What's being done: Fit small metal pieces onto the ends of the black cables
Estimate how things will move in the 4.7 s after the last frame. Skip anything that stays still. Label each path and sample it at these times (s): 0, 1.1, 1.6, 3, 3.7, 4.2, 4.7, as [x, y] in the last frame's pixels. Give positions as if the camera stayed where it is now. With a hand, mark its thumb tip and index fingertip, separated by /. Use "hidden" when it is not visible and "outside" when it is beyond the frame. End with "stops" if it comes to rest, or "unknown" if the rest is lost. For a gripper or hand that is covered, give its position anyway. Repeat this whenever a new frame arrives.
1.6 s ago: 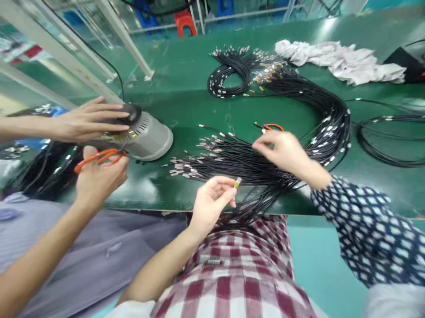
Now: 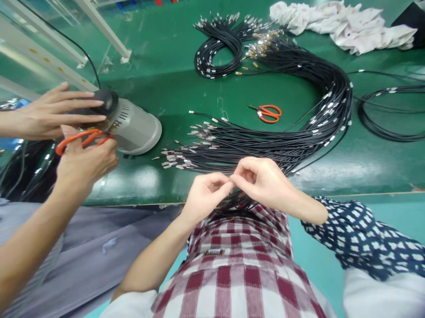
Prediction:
black cable with metal connector: [232, 186] [223, 186] [232, 211] hidden hidden hidden hidden
black cable with metal connector: hidden hidden [213, 170] [206, 187] [205, 190] [210, 190] [250, 195]
left hand: [236, 183]/[233, 192] [228, 184]/[230, 190] [234, 214]/[230, 217] [209, 190]/[209, 178] [207, 190]/[205, 181] [212, 188]/[217, 188] [250, 196]/[249, 199]
right hand: [236, 177]/[241, 184] [221, 174]/[228, 181] [218, 168]/[220, 169] [203, 187]/[212, 191] [234, 162]/[235, 164] [273, 111]/[271, 110] unknown

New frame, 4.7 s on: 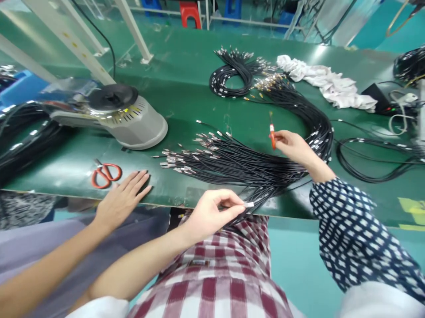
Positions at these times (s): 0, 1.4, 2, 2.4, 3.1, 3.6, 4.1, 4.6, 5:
orange-handled scissors: hidden [282, 239] [281, 232] [280, 237] [276, 153] [265, 131] stops
black cable with metal connector: [246, 206] [247, 224] [244, 217] [244, 224] [234, 218] [202, 196] [199, 190] [205, 191] [208, 192]
small yellow tape piece: hidden hidden hidden hidden hidden hidden [147, 91] [145, 90] [143, 65]
left hand: [246, 207]/[243, 210] [244, 227]/[250, 228] [241, 223]/[246, 223] [242, 226]/[246, 225] [231, 217]/[237, 217] [199, 188]/[201, 189] [149, 208]/[156, 189] [146, 205]/[155, 197] [147, 204]/[154, 199]

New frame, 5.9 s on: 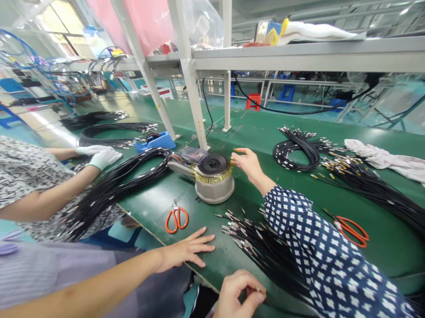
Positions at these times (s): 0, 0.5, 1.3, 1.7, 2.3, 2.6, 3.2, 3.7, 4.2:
black cable with metal connector: [265, 295] [264, 297] [282, 317] outside outside outside [281, 317] outside outside
small yellow tape piece: [234, 150] [232, 147] [299, 314] [290, 310] outside outside [281, 317] outside outside
left hand: [193, 274]/[202, 268] [199, 295]/[209, 276] outside/[279, 300] outside/[280, 301] outside/[280, 303] outside/[281, 304] outside outside outside
right hand: [232, 154]/[235, 151] [235, 151]/[235, 139] outside outside outside outside outside outside outside

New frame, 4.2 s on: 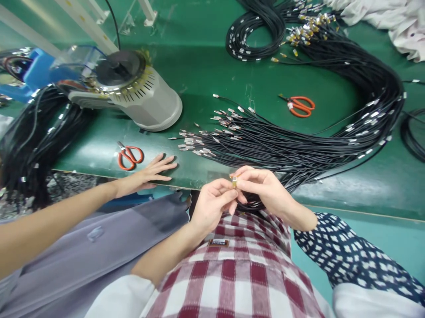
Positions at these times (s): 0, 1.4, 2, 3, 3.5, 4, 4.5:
black cable with metal connector: [235, 185] [229, 181] [229, 184] [227, 187] [221, 188] [210, 203] hidden
black cable with metal connector: hidden hidden hidden hidden hidden [232, 160] [228, 174]
small yellow tape piece: [235, 185] [229, 180] [229, 183] [227, 186] [221, 187] [209, 201] hidden
small yellow tape piece: hidden [238, 156] hidden hidden hidden hidden [244, 170]
left hand: [240, 189]/[236, 192] [233, 184]/[235, 191] [233, 186]/[235, 195] [230, 189]/[232, 196] [225, 190]/[226, 196] [208, 204]/[207, 213] [229, 178]/[229, 172]
right hand: [237, 184]/[238, 187] [240, 169]/[236, 173] [230, 180]/[232, 184] [227, 181]/[226, 182] [235, 165]/[233, 165] [236, 157]/[238, 159] [243, 181]/[242, 180]

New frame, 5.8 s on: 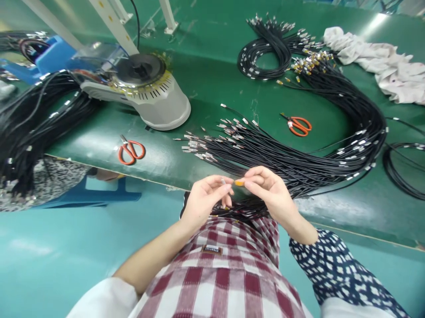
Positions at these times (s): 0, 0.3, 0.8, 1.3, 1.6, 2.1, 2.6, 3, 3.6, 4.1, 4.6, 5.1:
black cable with metal connector: [226, 184] [224, 186] [223, 187] [225, 185] [232, 188] [232, 190] [232, 189] [233, 189] [231, 186] [231, 186] [233, 191] [233, 191]
small yellow tape piece: [239, 183] [237, 185] [234, 185] [243, 184] [236, 189] [234, 190] [233, 189] [233, 189] [231, 187] [233, 186] [233, 190] [233, 191]
left hand: [232, 185]/[232, 184] [236, 186]/[233, 189] [235, 188]/[232, 190] [233, 189]/[229, 176] [237, 193]/[234, 179] [237, 195]/[236, 180] [238, 194]/[236, 181] [233, 187]/[235, 182] [238, 194]/[231, 194] [237, 193]/[231, 194] [238, 195]/[236, 197] [241, 199]/[233, 200]
right hand: [245, 182]/[246, 177] [244, 186]/[244, 183] [242, 189]/[238, 181] [243, 184]/[244, 190] [236, 189]/[239, 194] [235, 189]/[238, 193] [234, 189]/[237, 194] [235, 187]/[239, 196] [236, 187]/[235, 188] [237, 186]/[236, 192] [236, 187]/[237, 193] [234, 192]/[237, 195]

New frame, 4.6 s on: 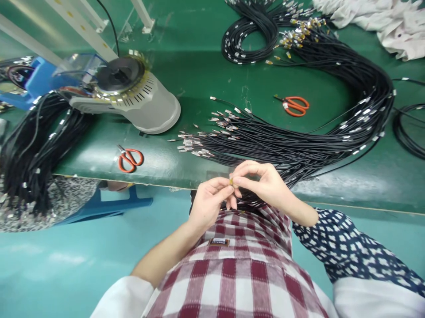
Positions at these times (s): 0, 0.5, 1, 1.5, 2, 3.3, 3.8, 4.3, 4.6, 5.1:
black cable with metal connector: [231, 183] [231, 183] [228, 201] hidden hidden hidden hidden hidden hidden hidden
black cable with metal connector: hidden hidden hidden [206, 170] [221, 171] [206, 178] [214, 174] [216, 174] [216, 174] [214, 171]
small yellow tape piece: [231, 182] [231, 183] [227, 200] hidden hidden hidden hidden hidden hidden hidden
small yellow tape piece: hidden hidden hidden [238, 170] [228, 171] [222, 170] [215, 173] stops
left hand: [237, 186]/[235, 189] [240, 190]/[233, 192] [233, 205]/[232, 204] [206, 170]/[203, 165] [222, 177]/[224, 177] [219, 177]/[216, 172] [221, 179]/[223, 162] [222, 180]/[224, 162] [221, 177]/[224, 162] [221, 177]/[217, 178]
right hand: [233, 179]/[235, 185] [232, 183]/[235, 187] [229, 167]/[231, 168] [240, 171]/[243, 172] [233, 170]/[234, 160] [225, 171]/[225, 174] [216, 173]/[220, 177] [218, 172]/[221, 176] [218, 171]/[222, 177] [218, 169]/[218, 175]

